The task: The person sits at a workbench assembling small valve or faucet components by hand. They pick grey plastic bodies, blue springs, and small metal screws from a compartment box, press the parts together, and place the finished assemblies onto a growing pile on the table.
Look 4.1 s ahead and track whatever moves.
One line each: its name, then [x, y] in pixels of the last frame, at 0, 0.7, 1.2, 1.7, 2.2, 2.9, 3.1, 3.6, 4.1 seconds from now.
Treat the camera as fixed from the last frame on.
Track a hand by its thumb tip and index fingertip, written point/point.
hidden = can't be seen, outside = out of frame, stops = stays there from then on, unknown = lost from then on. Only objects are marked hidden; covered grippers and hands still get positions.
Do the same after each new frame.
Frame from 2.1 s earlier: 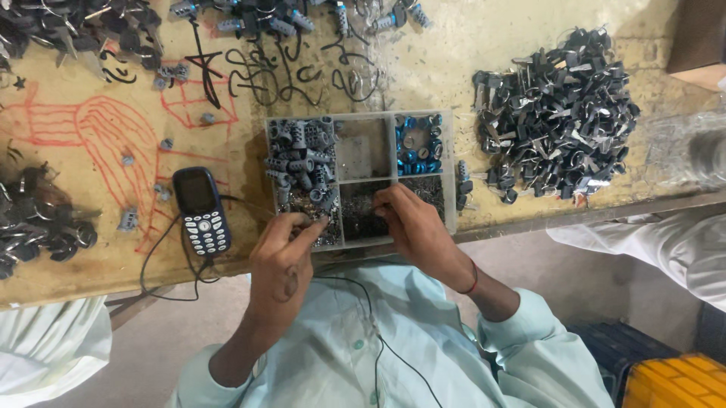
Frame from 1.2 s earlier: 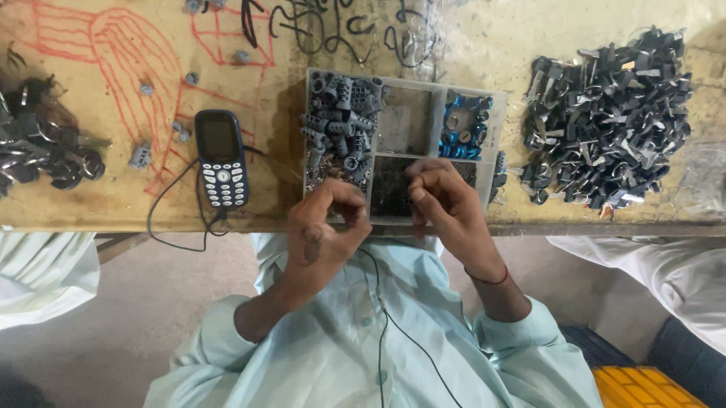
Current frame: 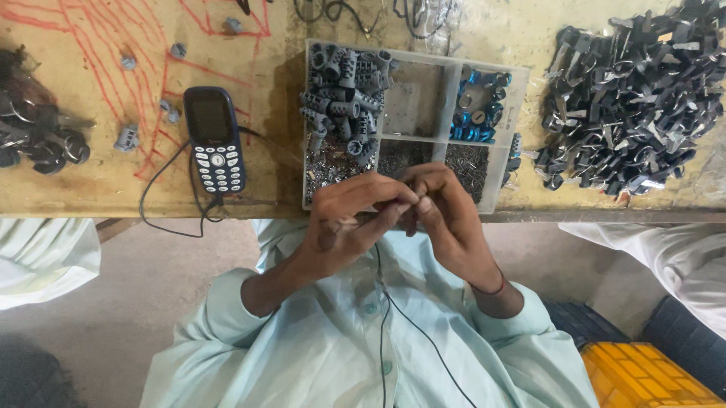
grey lock cylinder body: hidden hidden hidden hidden hidden hidden [399, 72] [440, 211] [436, 216]
left hand: [400, 206]/[408, 194] [400, 207]/[402, 198] [404, 214]/[404, 205] [420, 206]/[424, 198] [422, 216]/[425, 205] [410, 226]/[414, 218] [406, 210]/[412, 206] [417, 208]/[423, 210] [426, 221]/[422, 218]
right hand: [422, 199]/[416, 193] [425, 194]/[425, 183] [454, 191]/[458, 181] [431, 210]/[443, 200] [438, 215]/[439, 211] [431, 204]/[434, 188] [413, 86]/[413, 68] [455, 204]/[448, 183] [442, 213]/[435, 197]

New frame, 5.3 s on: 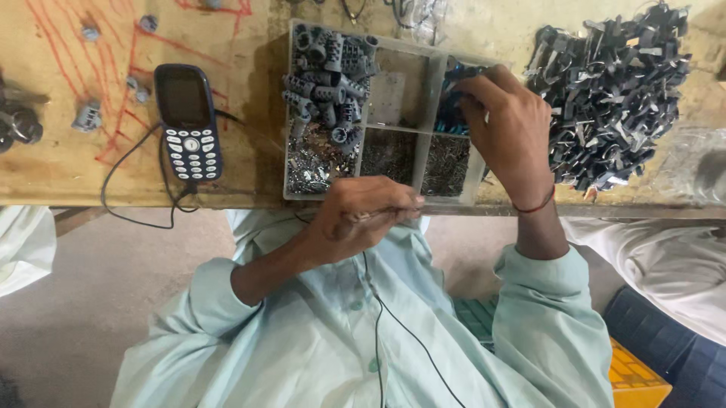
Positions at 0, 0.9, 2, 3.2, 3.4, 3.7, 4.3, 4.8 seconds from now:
black keys on ring with blue-capped lock cylinder: [492, 152] [492, 152] [424, 190] hidden hidden hidden hidden hidden
left hand: [411, 212]/[413, 205] [404, 228]/[407, 213] [401, 211]/[416, 190] [362, 189]/[362, 167] [384, 182]/[386, 173] [390, 197]/[401, 183] [385, 196]/[385, 188] [401, 207]/[402, 199]
right hand: [468, 107]/[468, 100] [421, 211]/[429, 199] [421, 216]/[445, 197] [402, 179]/[399, 174] [407, 184]/[400, 184] [410, 190]/[401, 191] [441, 181]/[448, 174] [425, 212]/[429, 208]

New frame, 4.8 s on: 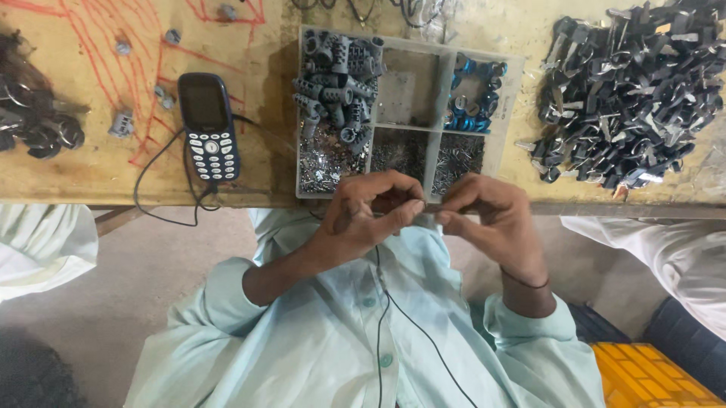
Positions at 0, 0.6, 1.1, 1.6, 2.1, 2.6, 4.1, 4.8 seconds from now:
grey lock cylinder body: hidden hidden hidden hidden [365, 136] [374, 140] [402, 203] [417, 213]
left hand: [415, 206]/[417, 199] [418, 215]/[425, 208] [415, 221]/[423, 211] [411, 230]/[420, 225] [403, 229]/[412, 221] [372, 197]/[379, 195] [397, 211]/[393, 201] [404, 214]/[394, 208]
right hand: [441, 212]/[445, 207] [428, 229]/[435, 224] [429, 231]/[436, 225] [417, 236]/[430, 215] [412, 233]/[425, 207] [382, 156]/[377, 136] [422, 208]/[409, 191] [428, 209]/[431, 198]

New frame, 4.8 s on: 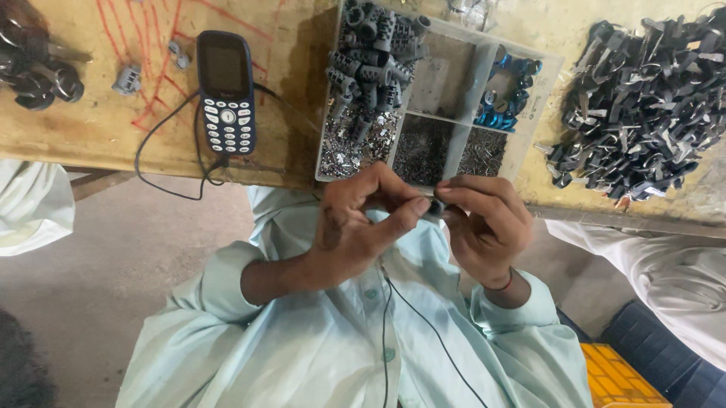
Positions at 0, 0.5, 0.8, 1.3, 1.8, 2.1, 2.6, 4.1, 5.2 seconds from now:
grey lock cylinder body: [434, 207] [433, 206] [429, 200] [437, 198] [432, 200] [428, 200] [428, 216] [537, 133] [537, 133]
blue metal cap: hidden hidden [496, 107] [449, 196] [445, 200] [428, 201] [431, 222] [542, 143] [542, 143]
left hand: [422, 207]/[411, 200] [421, 212]/[422, 194] [418, 210]/[424, 201] [422, 216]/[431, 205] [420, 215]/[424, 210] [418, 215]/[419, 208] [438, 226]/[448, 206] [362, 176]/[357, 168] [424, 188]/[433, 173]
right hand: [441, 204]/[448, 193] [451, 182]/[460, 166] [508, 105]/[515, 99] [452, 214]/[459, 190] [465, 204]/[458, 188] [446, 207]/[451, 197] [511, 188]/[510, 179] [416, 175]/[421, 164] [446, 184]/[434, 183]

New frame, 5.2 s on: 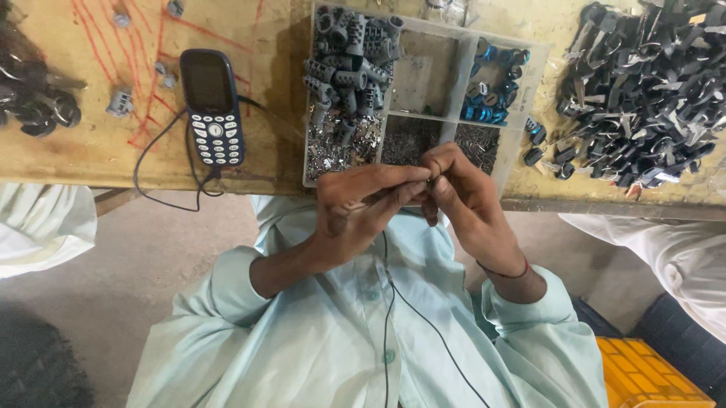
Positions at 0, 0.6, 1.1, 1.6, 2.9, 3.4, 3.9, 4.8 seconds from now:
left hand: [415, 188]/[423, 172] [409, 193]/[416, 181] [414, 197]/[430, 180] [404, 193]/[415, 182] [412, 197]/[415, 177] [413, 194]/[412, 190] [420, 201]/[417, 193] [427, 210]/[432, 196]
right hand: [439, 182]/[428, 182] [435, 187]/[432, 183] [437, 191]/[425, 192] [437, 186]/[436, 174] [428, 195]/[439, 182] [463, 170]/[473, 162] [461, 170]/[468, 161] [441, 211]/[448, 204]

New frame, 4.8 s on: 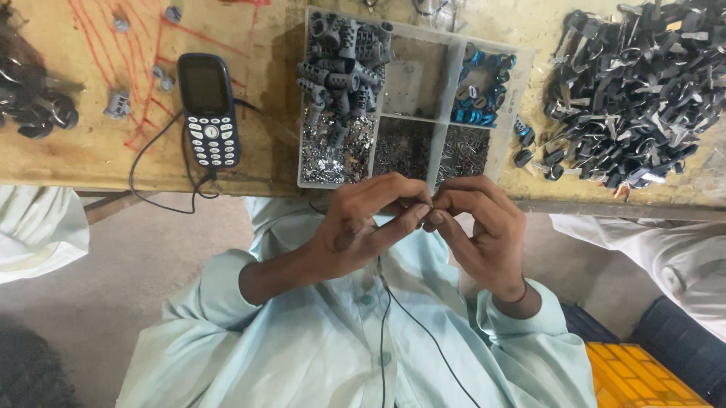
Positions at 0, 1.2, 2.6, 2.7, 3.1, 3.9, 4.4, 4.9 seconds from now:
grey lock cylinder body: [520, 127] [520, 127] [520, 127] [520, 127] [520, 127] [516, 156] [432, 151] hidden
blue metal cap: [526, 136] [526, 136] [526, 136] [526, 136] [526, 136] [527, 153] [438, 163] hidden
pair of black keys on ring: [537, 162] [537, 162] [537, 162] [537, 162] [537, 162] [542, 164] [452, 187] hidden
blue metal cap: hidden hidden [498, 100] [499, 122] [434, 202] [438, 214] [432, 208] hidden
left hand: [419, 212]/[424, 198] [403, 216]/[403, 213] [411, 213]/[420, 207] [410, 214]/[424, 206] [415, 221]/[412, 213] [433, 223]/[443, 198] [426, 227]/[422, 206] [338, 178]/[340, 169]
right hand: [434, 214]/[440, 207] [420, 200]/[426, 185] [497, 106]/[504, 106] [502, 128]/[501, 114] [444, 207]/[452, 201] [515, 182]/[538, 165] [427, 246]/[440, 198] [414, 173]/[418, 160]

